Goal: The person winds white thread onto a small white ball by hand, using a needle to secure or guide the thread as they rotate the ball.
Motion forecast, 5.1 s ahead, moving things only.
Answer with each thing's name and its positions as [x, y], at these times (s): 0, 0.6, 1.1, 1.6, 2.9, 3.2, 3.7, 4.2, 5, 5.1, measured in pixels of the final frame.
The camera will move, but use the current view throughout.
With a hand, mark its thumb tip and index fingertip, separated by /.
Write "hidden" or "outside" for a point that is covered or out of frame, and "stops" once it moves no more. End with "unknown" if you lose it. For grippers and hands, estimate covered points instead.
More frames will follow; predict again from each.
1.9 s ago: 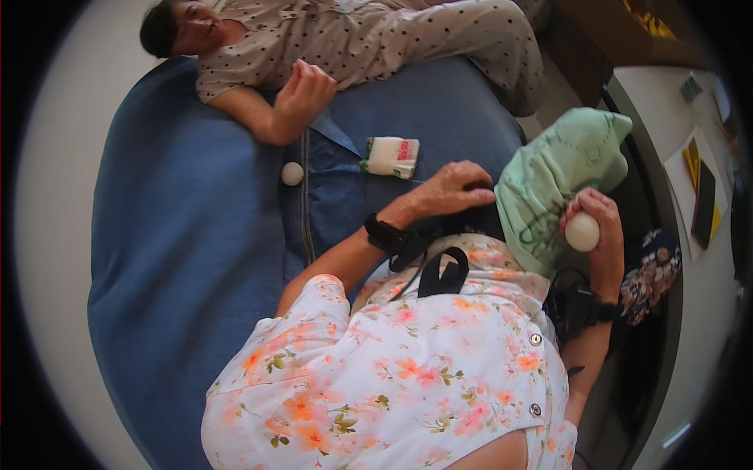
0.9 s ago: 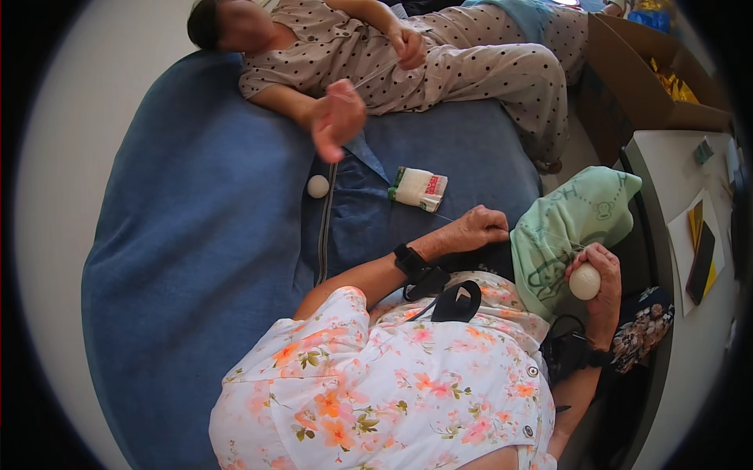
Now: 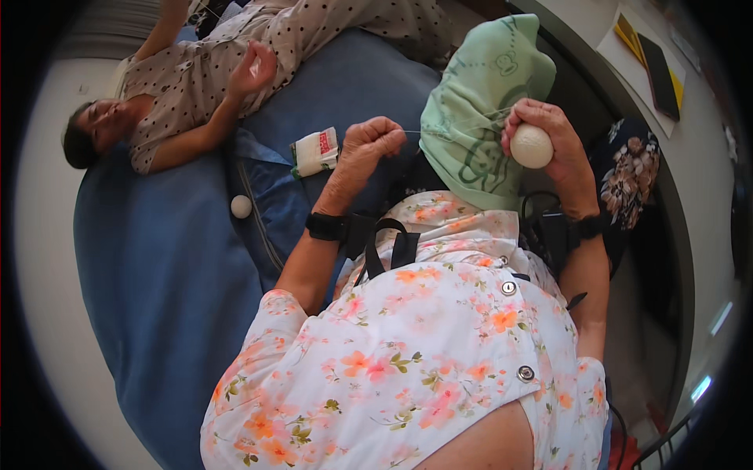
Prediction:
white thread-wrapped ball: [532, 146] [532, 144] [547, 135] [551, 129] [559, 125] [554, 121] [535, 100] [525, 97] [507, 116] [505, 120]
left hand: [402, 134]/[403, 142] [340, 108]/[348, 116] [262, 128]/[271, 131] [259, 149]/[265, 150] [502, 126]/[507, 124] [504, 147]/[508, 141] [495, 142]/[495, 146] [497, 141]/[497, 147] [503, 79]/[508, 87] [503, 81]/[506, 87]
right hand: [521, 107]/[514, 122] [522, 103]/[501, 104] [552, 92]/[521, 88] [563, 83]/[529, 85] [577, 80]/[537, 82] [575, 81]/[536, 83] [565, 83]/[526, 78] [552, 88]/[521, 79] [512, 133]/[499, 90] [506, 145]/[495, 92]

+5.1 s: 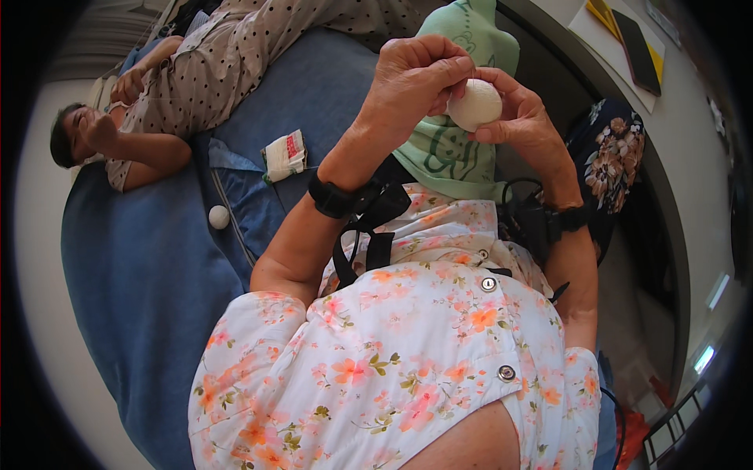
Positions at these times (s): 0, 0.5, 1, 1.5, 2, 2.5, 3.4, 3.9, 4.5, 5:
white thread-wrapped ball: [475, 105] [476, 112] [543, 79] [579, 61] [593, 56] [599, 59] [510, 122] hidden hidden hidden
green and red card wound with white thread: [285, 155] [285, 155] [285, 155] [285, 155] [285, 155] [291, 156] [318, 134] [419, 157] [426, 162] [431, 158]
left hand: [469, 63]/[473, 70] [460, 73]/[462, 74] [460, 85]/[462, 93] [452, 125]/[466, 132] [431, 141]/[440, 145] [276, 141]/[261, 135] [293, 132]/[292, 130] [391, 141]/[386, 126] [390, 145]/[391, 127] [387, 143]/[394, 125]
right hand: [477, 132]/[463, 76] [489, 147]/[471, 80] [579, 104]/[519, 51] [614, 88]/[558, 38] [618, 87]/[582, 42] [625, 89]/[590, 44] [540, 69]/[495, 102] [473, 133]/[448, 143] [470, 144]/[449, 149] [473, 141]/[456, 147]

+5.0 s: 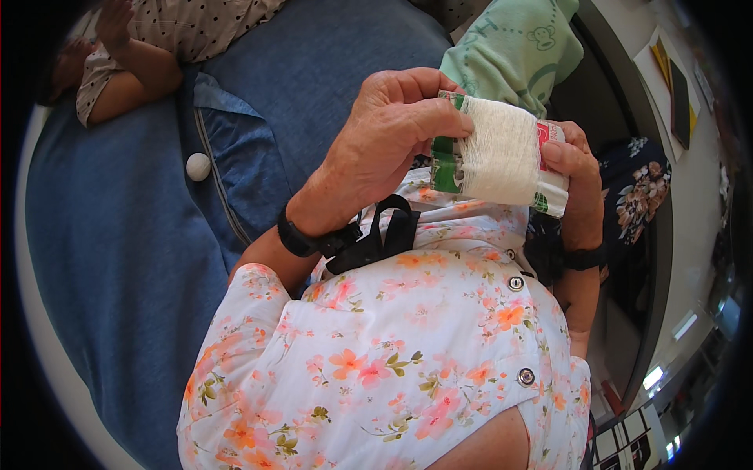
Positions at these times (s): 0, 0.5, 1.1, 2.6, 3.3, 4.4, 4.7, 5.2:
white thread-wrapped ball: hidden hidden hidden hidden [563, 143] [623, 137] [623, 137] [638, 140]
green and red card wound with white thread: [500, 153] [502, 152] [500, 153] [488, 155] [338, 47] [279, 75] stops
left hand: [467, 124]/[473, 104] [451, 119]/[468, 108] [451, 119]/[467, 106] [435, 127]/[458, 112] [291, 67]/[295, 56] [248, 97]/[240, 93] [342, 86]/[340, 64] [339, 78]/[343, 83]
right hand: [547, 148]/[522, 145] [547, 148]/[517, 145] [548, 150]/[513, 141] [535, 150]/[504, 144] [601, 94]/[556, 121] [657, 116]/[632, 114] [658, 118]/[635, 115] [668, 127]/[648, 120]

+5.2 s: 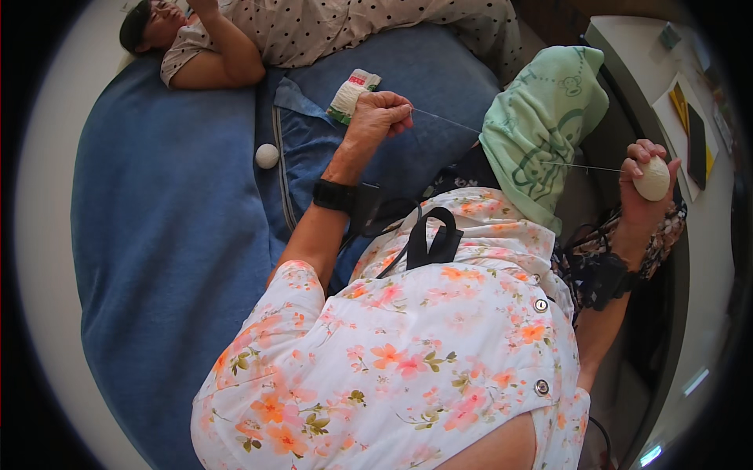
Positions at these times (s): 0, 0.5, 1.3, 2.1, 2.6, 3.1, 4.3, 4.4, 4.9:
white thread-wrapped ball: [652, 177] [663, 182] [610, 173] [554, 185] [566, 190] [581, 185] [536, 187] stops
left hand: [409, 107]/[411, 112] [397, 101]/[402, 107] [437, 129]/[442, 123] [510, 150]/[514, 147] [518, 156]/[519, 162] [501, 144]/[502, 150] [521, 146]/[531, 136] stops
right hand: [678, 162]/[660, 157] [687, 174]/[673, 163] [624, 145]/[597, 132] [557, 151]/[545, 166] [582, 150]/[569, 171] [602, 149]/[588, 166] [534, 158]/[518, 155] [533, 159]/[517, 156] [524, 166]/[518, 165]

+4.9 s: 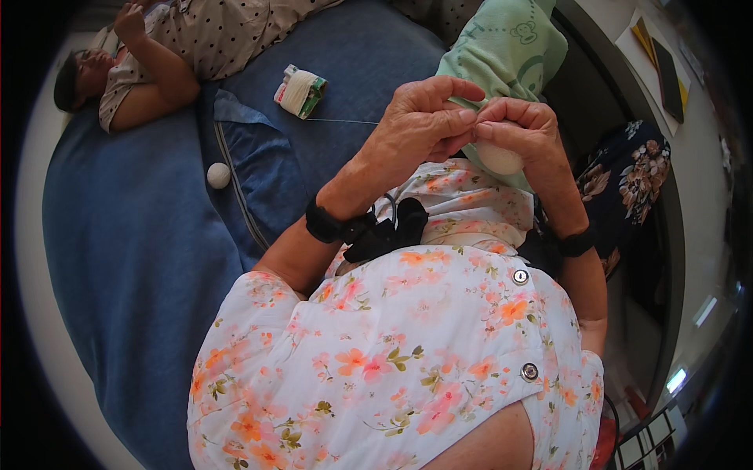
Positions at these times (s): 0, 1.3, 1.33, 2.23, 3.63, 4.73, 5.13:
white thread-wrapped ball: [501, 152] [510, 146] [509, 147] [526, 129] [513, 152] [527, 147] [518, 145]
left hand: [475, 112]/[485, 100] [462, 128]/[464, 132] [461, 127]/[464, 132] [450, 123]/[453, 127] [450, 129]/[453, 133] [420, 115]/[422, 119] [440, 113]/[445, 115]
right hand: [483, 129]/[477, 128] [493, 119]/[487, 120] [492, 119]/[487, 121] [513, 93]/[507, 93] [518, 118]/[509, 132] [536, 117]/[525, 126] [522, 115]/[504, 124]

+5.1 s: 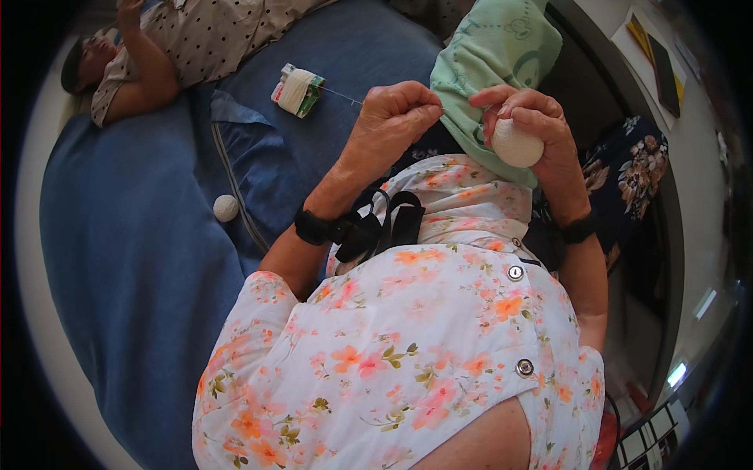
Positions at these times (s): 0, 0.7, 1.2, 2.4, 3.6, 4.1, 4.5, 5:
white thread-wrapped ball: [518, 141] [519, 137] [520, 134] [560, 123] [569, 124] [561, 128] [563, 126] [566, 119]
left hand: [439, 110]/[443, 112] [495, 117]/[488, 114] [496, 107]/[494, 112] [476, 144]/[469, 141] [488, 144]/[488, 123] [529, 152]/[523, 128] [524, 135]/[521, 132] [498, 123]/[498, 126]
right hand: [521, 111]/[503, 120] [516, 107]/[501, 106] [515, 101]/[496, 97] [581, 77]/[532, 69] [592, 79]/[539, 63] [585, 80]/[529, 67] [591, 81]/[536, 65] [588, 78]/[549, 74]

